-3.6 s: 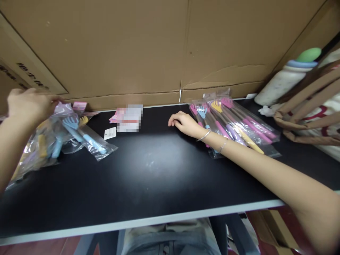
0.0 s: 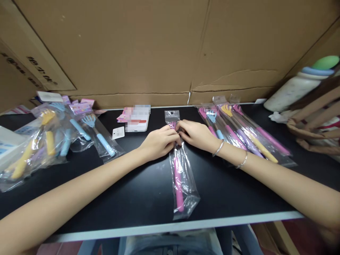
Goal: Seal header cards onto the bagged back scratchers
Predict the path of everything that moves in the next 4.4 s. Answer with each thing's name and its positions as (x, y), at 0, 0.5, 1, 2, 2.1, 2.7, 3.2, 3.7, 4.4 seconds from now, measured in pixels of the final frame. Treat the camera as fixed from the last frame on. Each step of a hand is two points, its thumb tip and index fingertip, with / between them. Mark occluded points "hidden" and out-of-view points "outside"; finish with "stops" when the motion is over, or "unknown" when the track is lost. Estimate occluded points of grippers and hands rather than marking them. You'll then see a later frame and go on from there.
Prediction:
bagged pink back scratcher: (177, 166) (168, 157) (186, 161) (189, 168) (189, 170) (193, 171) (212, 166) stops
pink header card with white back: hidden hidden hidden hidden hidden hidden hidden (119, 106) (158, 105)
pink header card: hidden hidden hidden hidden hidden hidden hidden (123, 112) (162, 119)
left hand: (172, 140)/(178, 145) (167, 134)/(174, 132) (167, 138)/(168, 135) (169, 135)/(175, 129) (169, 136)/(174, 129) (171, 136)/(174, 128) unknown
right hand: (181, 132)/(178, 131) (181, 131)/(175, 125) (176, 133)/(172, 132) (178, 124)/(173, 124) (176, 124)/(171, 124) (123, 118)/(127, 116) (125, 120)/(125, 117) (116, 106)/(120, 107) (156, 98)/(159, 103)

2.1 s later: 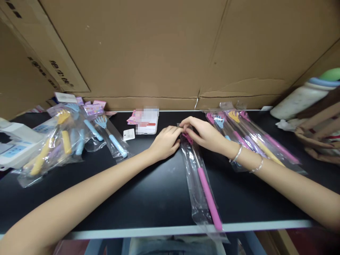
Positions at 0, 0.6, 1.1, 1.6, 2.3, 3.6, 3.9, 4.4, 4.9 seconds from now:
bagged pink back scratcher: (201, 174) (203, 176) (222, 172) stops
pink header card with white back: hidden hidden hidden (129, 109) (167, 109) (171, 115) (161, 116) (161, 117) (182, 119)
pink header card: hidden hidden hidden (133, 115) (170, 122) stops
right hand: (186, 129)/(181, 129) (133, 120)/(137, 119) (134, 122)/(133, 120) (127, 109)/(130, 110) (166, 103)/(169, 108) (169, 110)/(170, 114) (158, 111)/(161, 115) (159, 111)/(162, 116) (181, 113)/(183, 118)

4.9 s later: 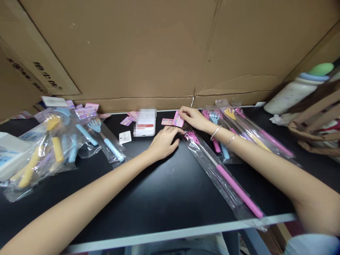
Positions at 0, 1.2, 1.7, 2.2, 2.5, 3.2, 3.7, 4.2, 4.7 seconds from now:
bagged pink back scratcher: (221, 170) (219, 171) (211, 178) (205, 181) (206, 182) (207, 189) stops
pink header card with white back: (178, 119) (183, 123) (183, 125) (185, 119) (185, 118) (184, 119) (181, 123) (182, 122) (182, 120)
left hand: (177, 139)/(183, 135) (172, 135)/(176, 136) (172, 136)/(176, 135) (174, 136)/(178, 132) (175, 136)/(180, 132) (173, 138)/(179, 136) stops
right hand: (178, 113)/(180, 117) (181, 118)/(182, 121) (181, 120)/(183, 122) (185, 114)/(184, 118) (185, 113)/(185, 116) (185, 113)/(186, 117) (182, 117)/(181, 118) stops

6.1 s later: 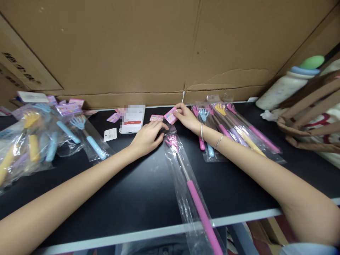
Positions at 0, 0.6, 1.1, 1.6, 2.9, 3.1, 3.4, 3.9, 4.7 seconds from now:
pink header card with white back: (171, 116) (169, 117) (170, 119) (167, 112) (167, 111) (166, 111) (165, 115) stops
left hand: (162, 133)/(167, 130) (161, 132)/(166, 130) (159, 130)/(164, 131) (161, 127)/(167, 129) (160, 125)/(165, 127) (161, 125)/(165, 127) (161, 126)/(165, 128) (160, 125)/(166, 123) (160, 126)/(163, 115)
right hand: (171, 112)/(173, 110) (169, 113)/(171, 112) (169, 113)/(168, 112) (167, 115)/(169, 110) (167, 112)/(171, 114) (167, 112)/(171, 115) (166, 115)/(170, 118) stops

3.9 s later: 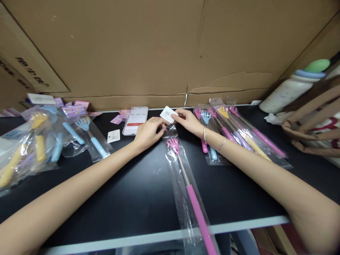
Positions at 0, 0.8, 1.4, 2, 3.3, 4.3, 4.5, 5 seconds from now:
pink header card with white back: (168, 115) (168, 117) (168, 117) (169, 116) (168, 122) stops
left hand: (163, 127)/(169, 125) (163, 128)/(165, 117) (164, 126)/(164, 113) (165, 126)/(165, 120) (163, 125)/(165, 124) (163, 124)/(166, 119) stops

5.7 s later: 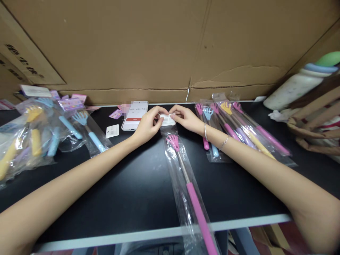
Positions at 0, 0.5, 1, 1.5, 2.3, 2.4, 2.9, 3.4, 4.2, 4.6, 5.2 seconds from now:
bagged pink back scratcher: (191, 188) (191, 188) (192, 192) (193, 195) (188, 190) (188, 190) (187, 187) (186, 189) (183, 183) (183, 185) (183, 186)
pink header card with white back: (167, 120) (169, 122) (169, 125) (168, 127) (166, 125) (166, 125) (165, 124) (163, 125) (166, 119) stops
left hand: (163, 119)/(167, 116) (164, 120)/(168, 116) (166, 119)/(167, 114) (165, 119)/(165, 118) (161, 115)/(161, 115) (160, 115)/(161, 116) (159, 114)/(159, 115) (159, 114)/(160, 116) (164, 113)/(169, 112) (163, 117)/(166, 115) (164, 118)/(167, 109)
right hand: (169, 116)/(170, 116) (168, 115)/(171, 117) (167, 119)/(168, 115) (166, 122)/(167, 121) (166, 121)/(166, 118) (166, 121)/(167, 119) (166, 121)/(168, 117) (166, 125)/(169, 119) (167, 114)/(171, 117) (172, 116)/(168, 122) (169, 120)/(168, 113)

